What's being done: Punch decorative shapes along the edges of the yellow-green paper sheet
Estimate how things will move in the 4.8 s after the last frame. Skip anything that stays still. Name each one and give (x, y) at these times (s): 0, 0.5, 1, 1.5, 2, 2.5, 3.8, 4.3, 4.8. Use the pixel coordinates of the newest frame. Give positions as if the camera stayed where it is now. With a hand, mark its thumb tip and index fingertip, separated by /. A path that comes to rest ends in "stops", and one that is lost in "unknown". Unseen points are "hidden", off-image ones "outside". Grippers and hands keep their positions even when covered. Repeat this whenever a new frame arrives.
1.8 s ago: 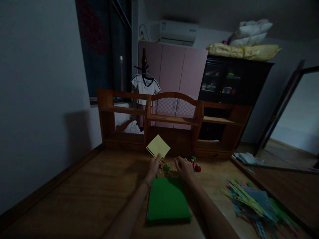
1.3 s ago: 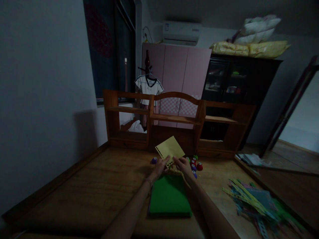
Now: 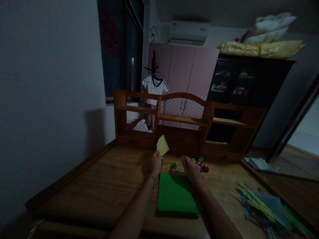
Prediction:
yellow-green paper sheet: (162, 145) (166, 143) (175, 147) (166, 145) (167, 146) (173, 148) (174, 148) (174, 149) hidden
purple craft punch: (161, 160) (161, 160) (172, 159) (182, 158) (187, 156) stops
left hand: (159, 151)/(162, 155) (164, 149)/(167, 152) (173, 152)/(177, 157) (170, 153)/(170, 152) (171, 153)/(170, 153) (171, 153)/(174, 158) (176, 157)/(176, 159) (177, 157)/(176, 157) unknown
right hand: (183, 161)/(180, 158) (186, 158)/(181, 161) (178, 162)/(177, 164) (184, 158)/(182, 156) (187, 157)/(186, 156) (186, 157)/(184, 156) (187, 156)/(184, 158) unknown

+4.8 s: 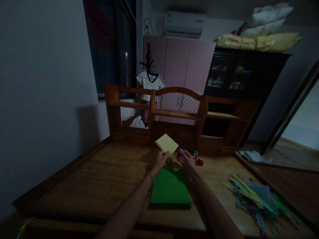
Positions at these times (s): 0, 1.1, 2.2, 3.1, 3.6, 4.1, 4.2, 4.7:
yellow-green paper sheet: hidden (164, 144) (170, 141) stops

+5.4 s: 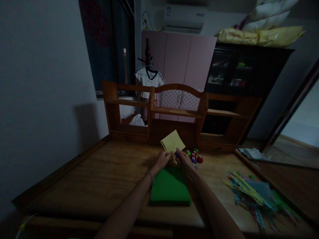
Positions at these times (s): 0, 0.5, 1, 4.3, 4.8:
left hand: (174, 152)/(175, 154) (174, 152)/(175, 154) (174, 152)/(176, 154) (168, 148)/(170, 153) (170, 149)/(171, 158)
right hand: (178, 150)/(177, 156) (177, 150)/(177, 157) (177, 151)/(176, 156) (184, 147)/(181, 155) (180, 149)/(177, 160)

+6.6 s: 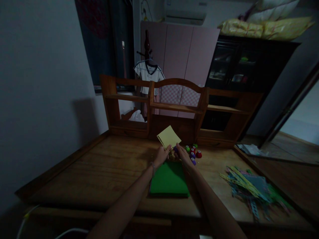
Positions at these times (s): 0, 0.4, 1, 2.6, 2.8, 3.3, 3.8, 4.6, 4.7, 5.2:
yellow-green paper sheet: (169, 137) (170, 138) (171, 139) (171, 139) (171, 139) (170, 139) (164, 138) (159, 137) stops
left hand: (172, 146)/(171, 154) (173, 147)/(172, 154) (173, 148)/(175, 148) (173, 148)/(174, 145) (173, 147)/(175, 147) (174, 147)/(174, 144) (168, 143)/(170, 146) (163, 141)/(166, 149) stops
right hand: (178, 145)/(176, 152) (178, 145)/(176, 152) (178, 145)/(177, 153) (177, 146)/(176, 153) (177, 146)/(176, 152) (177, 147)/(176, 151) (182, 143)/(179, 151) (175, 150)/(175, 150) (176, 150)/(175, 151) (174, 154)/(173, 151)

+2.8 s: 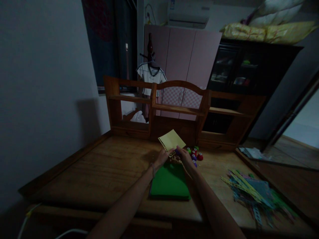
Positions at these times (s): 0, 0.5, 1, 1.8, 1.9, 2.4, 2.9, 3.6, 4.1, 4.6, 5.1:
yellow-green paper sheet: (172, 141) (171, 141) (165, 139) (160, 139) (161, 138) (161, 139) (161, 139) (162, 139) (163, 138) (166, 138) (172, 140)
left hand: (175, 149)/(176, 148) (175, 149)/(175, 146) (169, 144)/(171, 148) (164, 143)/(167, 151) (164, 143)/(167, 151) (164, 143)/(167, 151) (165, 143)/(167, 150) (167, 144)/(168, 152) (167, 144)/(168, 152) (170, 145)/(170, 150) (174, 149)/(173, 151)
right hand: (178, 148)/(177, 154) (178, 148)/(177, 153) (183, 145)/(180, 153) (176, 152)/(176, 152) (177, 152)/(176, 153) (175, 156)/(174, 153) (180, 154)/(176, 149) (182, 156)/(177, 148) (179, 155)/(178, 149) (181, 153)/(179, 146) (181, 147)/(179, 152)

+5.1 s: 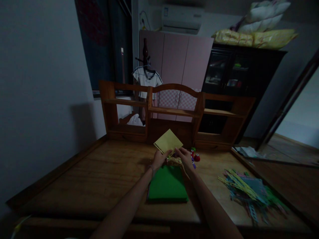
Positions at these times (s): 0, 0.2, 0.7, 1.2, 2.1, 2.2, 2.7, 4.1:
left hand: (171, 151)/(170, 153) (170, 150)/(169, 154) (164, 146)/(164, 149) (164, 147)/(163, 147) (166, 149)/(165, 147) stops

